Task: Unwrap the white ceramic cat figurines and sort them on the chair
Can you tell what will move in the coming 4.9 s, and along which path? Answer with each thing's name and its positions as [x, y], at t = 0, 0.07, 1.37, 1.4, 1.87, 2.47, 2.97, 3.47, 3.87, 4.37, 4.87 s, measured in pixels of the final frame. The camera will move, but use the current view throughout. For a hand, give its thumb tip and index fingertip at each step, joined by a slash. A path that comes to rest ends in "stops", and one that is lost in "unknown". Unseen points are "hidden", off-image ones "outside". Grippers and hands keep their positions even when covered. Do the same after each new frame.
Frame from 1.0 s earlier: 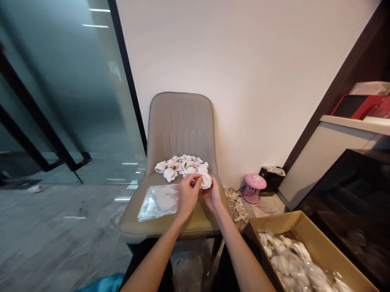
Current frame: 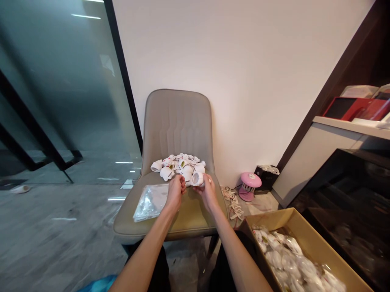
white ceramic cat figurine: [197, 178] [198, 178] [197, 184] [198, 183] [192, 188] [191, 187] [188, 187] [191, 184] [191, 186] [193, 184] [196, 181]
left hand: [183, 174]/[182, 182] [183, 176]/[184, 181] [195, 179]/[197, 175] [197, 179]/[199, 176] [190, 176]/[195, 183] [190, 176]/[193, 183] [187, 176]/[193, 183] [188, 175]/[193, 178] [190, 178]/[192, 180] [186, 177]/[188, 180] [190, 178]/[189, 178]
right hand: [203, 176]/[201, 175] [205, 175]/[202, 175] [200, 178]/[195, 181] [199, 178]/[194, 181] [190, 184]/[187, 189] [190, 184]/[185, 187] [190, 185]/[186, 186] [195, 183]/[190, 187] [199, 182]/[196, 189] [202, 179]/[196, 181] [203, 179]/[200, 175]

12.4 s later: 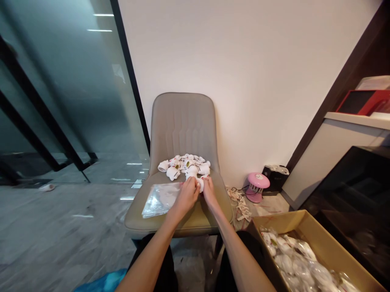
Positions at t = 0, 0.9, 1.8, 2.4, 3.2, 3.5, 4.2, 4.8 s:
white ceramic cat figurine: [200, 185] [205, 192] [217, 185] stops
left hand: [198, 184]/[198, 188] [205, 196]/[204, 197] [171, 189]/[171, 191] [178, 189]/[177, 192] [171, 183]/[172, 182] [179, 169]/[180, 167] [186, 169]/[185, 167] [174, 166]/[176, 168]

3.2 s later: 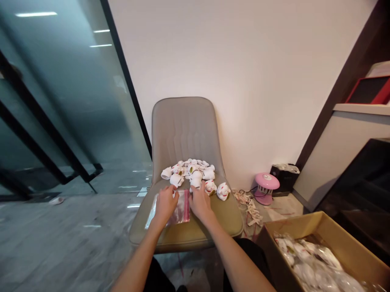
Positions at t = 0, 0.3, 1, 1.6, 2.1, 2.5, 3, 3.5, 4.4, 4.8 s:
white ceramic cat figurine: [196, 179] [196, 179] [196, 179] [191, 180] [188, 185] [195, 183] [201, 182] [204, 181] [202, 181] [198, 186]
left hand: [175, 191]/[176, 190] [182, 175]/[183, 173] [190, 175]/[189, 173] [177, 173]/[179, 175] [181, 185]/[184, 183] [186, 189]/[188, 183] [195, 197]/[201, 183] [201, 202]/[202, 182] [203, 200]/[201, 183] [194, 191]/[195, 194]
right hand: [192, 195]/[191, 189] [192, 197]/[191, 190] [195, 192]/[191, 185] [191, 188]/[189, 183] [192, 184]/[194, 180] [200, 180]/[194, 181] [207, 178]/[202, 178] [210, 178]/[204, 177] [208, 178]/[205, 178] [201, 184]/[202, 181]

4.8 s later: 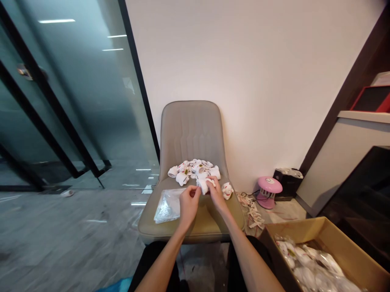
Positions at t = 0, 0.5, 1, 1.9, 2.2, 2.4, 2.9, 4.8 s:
white ceramic cat figurine: [204, 184] [201, 189] [203, 186] [204, 190] [205, 191] [205, 191] [206, 193] [197, 199]
left hand: [200, 188]/[201, 191] [198, 187]/[194, 197] [199, 188]/[200, 191] [202, 191]/[201, 194] [203, 193]/[202, 196] [203, 194]/[204, 196] [204, 194]/[204, 197] [195, 182]/[199, 193]
right hand: [207, 182]/[207, 180] [202, 188]/[203, 182] [207, 179]/[202, 181] [206, 181]/[200, 185] [206, 181]/[202, 186] [205, 181]/[204, 189] [206, 183]/[203, 192] [198, 191]/[194, 197]

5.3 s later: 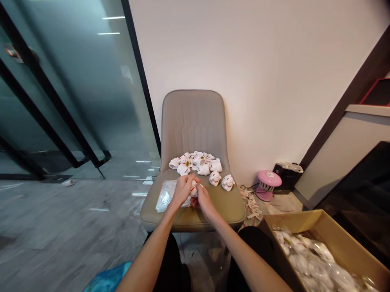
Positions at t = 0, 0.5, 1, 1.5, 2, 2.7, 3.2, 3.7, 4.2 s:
white ceramic cat figurine: [194, 190] [201, 191] [198, 189] [199, 185] [198, 187] [212, 188] stops
left hand: [195, 174]/[200, 180] [203, 175]/[205, 186] [197, 173]/[201, 183] [195, 170]/[202, 179] [194, 169]/[199, 181] [193, 166]/[194, 164] [195, 169]/[197, 168] [194, 170]/[197, 166] [202, 171]/[205, 168]
right hand: [196, 183]/[194, 189] [201, 184]/[196, 192] [198, 183]/[195, 188] [198, 184]/[200, 186] [195, 189]/[199, 187] [212, 190]/[215, 180] [216, 179]/[214, 176] [221, 176]/[216, 177] [220, 175]/[214, 176]

